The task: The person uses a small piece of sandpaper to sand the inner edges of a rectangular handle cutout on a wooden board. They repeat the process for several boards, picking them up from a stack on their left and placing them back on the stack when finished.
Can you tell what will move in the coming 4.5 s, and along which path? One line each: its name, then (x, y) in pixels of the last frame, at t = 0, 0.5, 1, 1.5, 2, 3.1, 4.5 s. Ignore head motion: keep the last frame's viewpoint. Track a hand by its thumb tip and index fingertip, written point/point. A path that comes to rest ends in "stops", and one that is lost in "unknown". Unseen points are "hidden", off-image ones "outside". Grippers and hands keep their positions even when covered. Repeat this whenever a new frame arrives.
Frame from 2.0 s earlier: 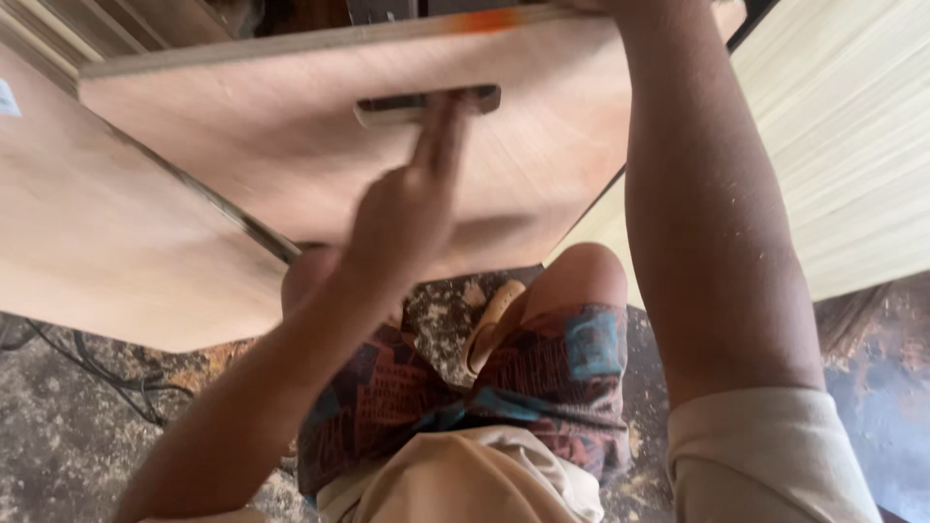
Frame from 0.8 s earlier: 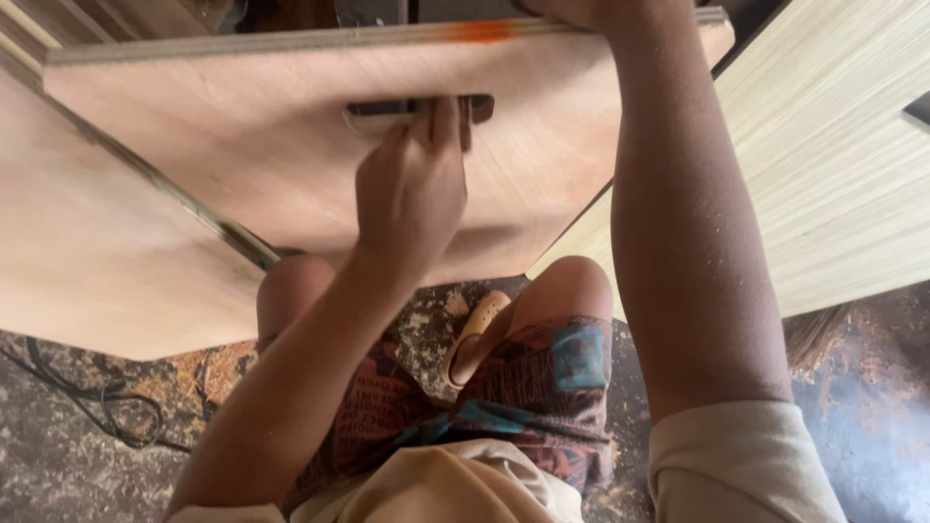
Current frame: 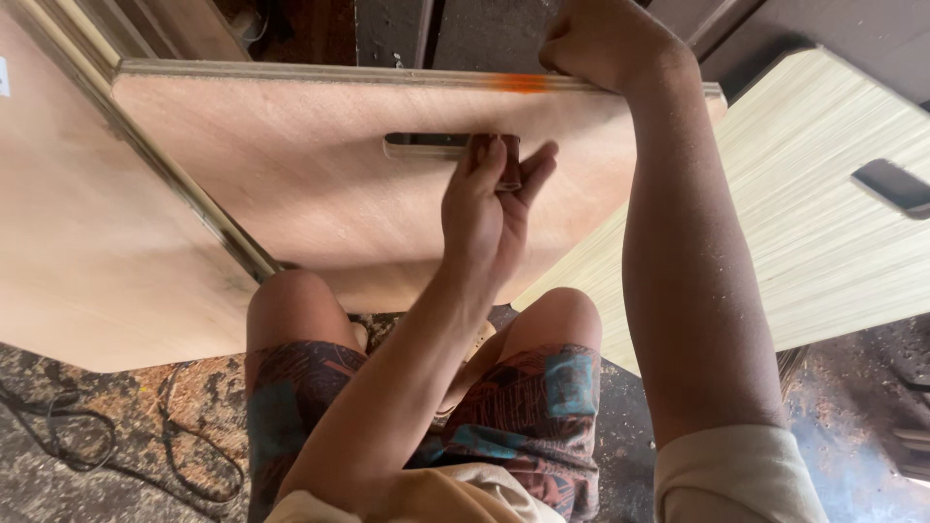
reddish sandpaper wrapped around a small block: (503, 163) (473, 168) (423, 164) (494, 161) (426, 161) (507, 178) (516, 170)
left hand: (499, 157)/(510, 138) (462, 165)/(474, 144) (431, 150)/(446, 135) (472, 149)/(488, 133) (426, 156)/(438, 139) (479, 162)/(490, 146) (512, 198)/(499, 145)

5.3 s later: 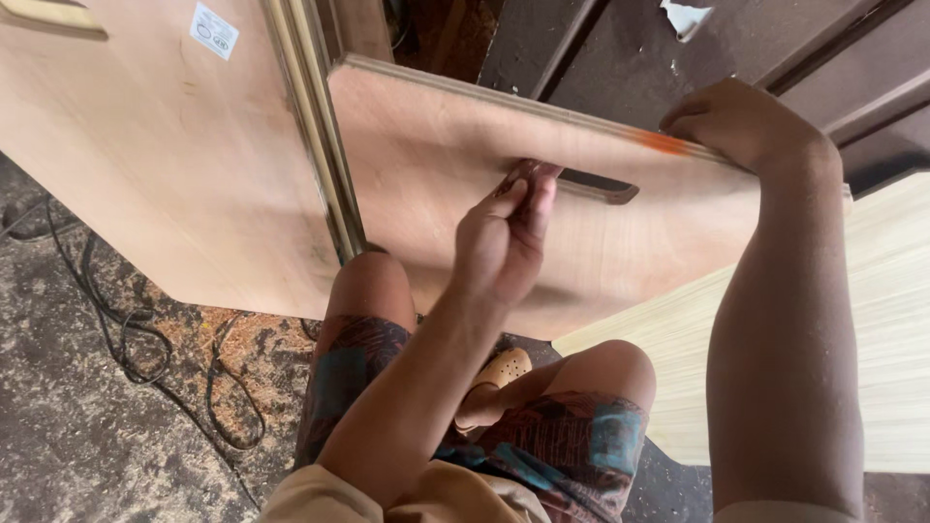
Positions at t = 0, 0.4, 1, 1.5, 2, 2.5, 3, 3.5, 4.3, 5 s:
pinkish plywood board with handle cutout and orange mark: (523, 225) (515, 214) (510, 216) (502, 219) (509, 213) (507, 211) (505, 203) (546, 225) (564, 226) (570, 216)
reddish sandpaper wrapped around a small block: (532, 182) (564, 195) (552, 196) (600, 216) (525, 188) (575, 203) (596, 203) (647, 106) (681, 91) (812, 175)
left hand: (529, 187)/(550, 170) (545, 201)/(564, 188) (560, 204)/(577, 181) (585, 222)/(598, 204) (567, 209)/(573, 185) (560, 194)/(574, 181) (575, 219)/(586, 201) (599, 116)/(602, 98) (667, 93)/(656, 91) (604, 109)/(560, 109)
right hand: (674, 130)/(664, 126) (662, 129)/(656, 125) (668, 133)/(660, 132) (660, 128)/(652, 132) (666, 127)/(656, 128) (659, 126)/(651, 125) (669, 125)/(658, 119) (749, 60)/(695, 76) (697, 118)/(692, 74) (828, 190)/(763, 162)

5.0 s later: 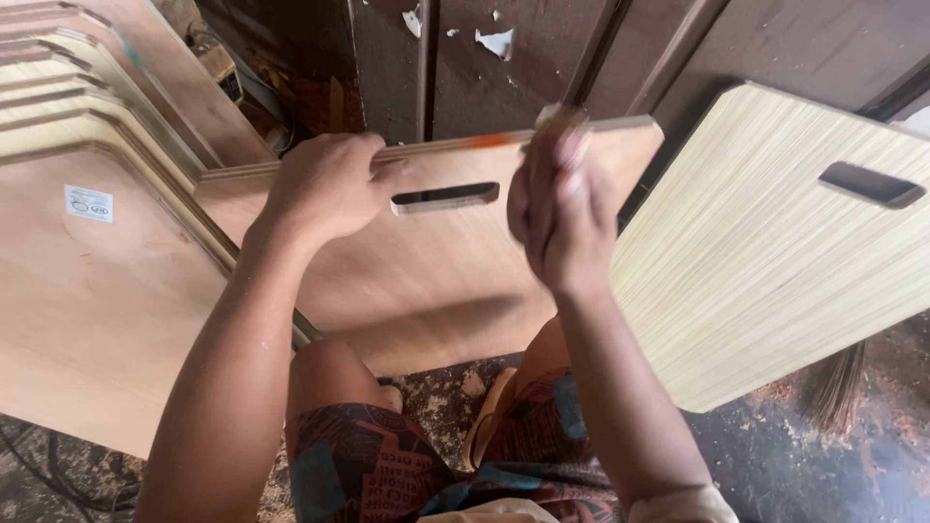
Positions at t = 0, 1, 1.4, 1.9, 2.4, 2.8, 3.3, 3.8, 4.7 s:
pinkish plywood board with handle cutout and orange mark: (436, 254) (446, 257) (451, 254) (467, 248) (465, 254) (469, 259) (465, 258) (463, 253) (461, 250)
reddish sandpaper wrapped around a small block: (552, 163) (449, 234) (442, 234) (435, 245) (422, 259) (428, 250) (427, 263) (458, 237) (440, 244)
left hand: (414, 161)/(386, 173) (421, 188)/(398, 189) (419, 187)/(397, 189) (419, 188)/(400, 186) (423, 189)/(402, 191) (423, 193)/(404, 193) (414, 192)/(397, 197) (422, 190)/(402, 196) (422, 183)/(405, 185)
right hand: (562, 171)/(520, 164) (450, 257)/(458, 216) (485, 258)/(443, 221) (423, 265)/(434, 211) (417, 260)/(413, 232) (429, 272)/(432, 224) (426, 282)/(430, 223) (485, 258)/(452, 220) (441, 244)/(436, 217)

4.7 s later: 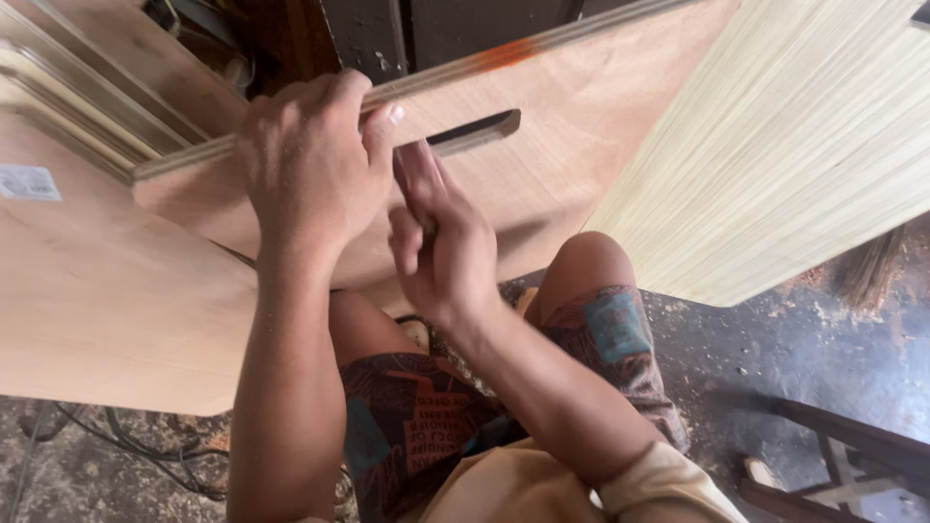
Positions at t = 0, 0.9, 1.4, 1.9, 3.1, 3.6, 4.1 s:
pinkish plywood board with handle cutout and orange mark: (443, 186) (410, 190) (425, 190) (432, 175) (507, 193) (389, 194) (256, 196)
reddish sandpaper wrapped around a small block: (417, 182) (510, 143) (486, 152) (463, 156) hidden hidden hidden
left hand: (383, 105)/(362, 110) (379, 110)/(356, 119) (384, 114)/(357, 121) (381, 107)/(355, 114) (215, 273)/(230, 269) unknown
right hand: (417, 183)/(408, 148) (494, 161)/(458, 124) (472, 165)/(448, 134) (468, 204)/(450, 139) (693, 73)/(669, 27) unknown

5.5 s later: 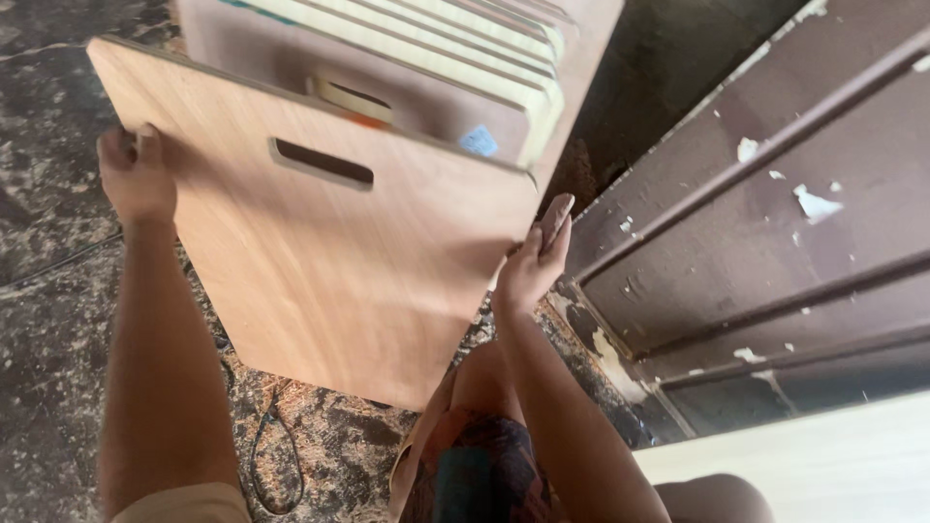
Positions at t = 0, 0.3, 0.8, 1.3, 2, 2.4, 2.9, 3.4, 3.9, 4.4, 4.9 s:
pinkish plywood board with handle cutout and orange mark: (327, 240) (377, 207) stops
pale yellow woodgrain board with handle cutout: (843, 465) (843, 465) (843, 465) (843, 465) outside (778, 407) (821, 461) outside outside stops
reddish sandpaper wrapped around a small block: (552, 225) (643, 266) outside outside outside outside (877, 494) outside outside outside outside
left hand: (144, 132)/(134, 140) (448, 259)/(451, 255) outside outside (917, 405)/(876, 406) (716, 289)/(693, 300) (758, 309)/(754, 255) outside outside outside outside
right hand: (537, 234)/(563, 214) (625, 273)/(656, 250) outside outside outside outside (880, 512)/(894, 483) outside outside outside outside

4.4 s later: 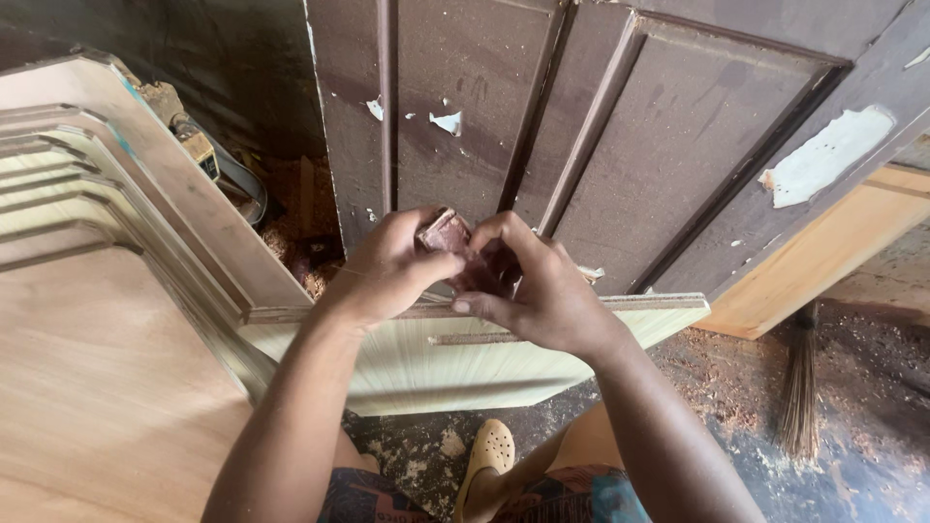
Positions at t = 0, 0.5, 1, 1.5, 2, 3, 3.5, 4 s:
reddish sandpaper wrapped around a small block: (462, 250) (464, 289) (461, 304) (479, 303) (470, 312) (474, 301) stops
left hand: (459, 272)/(449, 267) (459, 281)/(446, 228) (449, 318)/(444, 296) (455, 338)/(446, 320) (443, 332)/(441, 327) (441, 334)/(422, 301) (440, 333)/(431, 313) (442, 330)/(451, 313)
right hand: (461, 301)/(476, 263) (489, 292)/(490, 271) (502, 299)/(498, 291) (488, 327)/(489, 305) (478, 346)/(483, 313) (484, 346)/(487, 298) (488, 344)/(489, 296) (487, 341)/(482, 312)

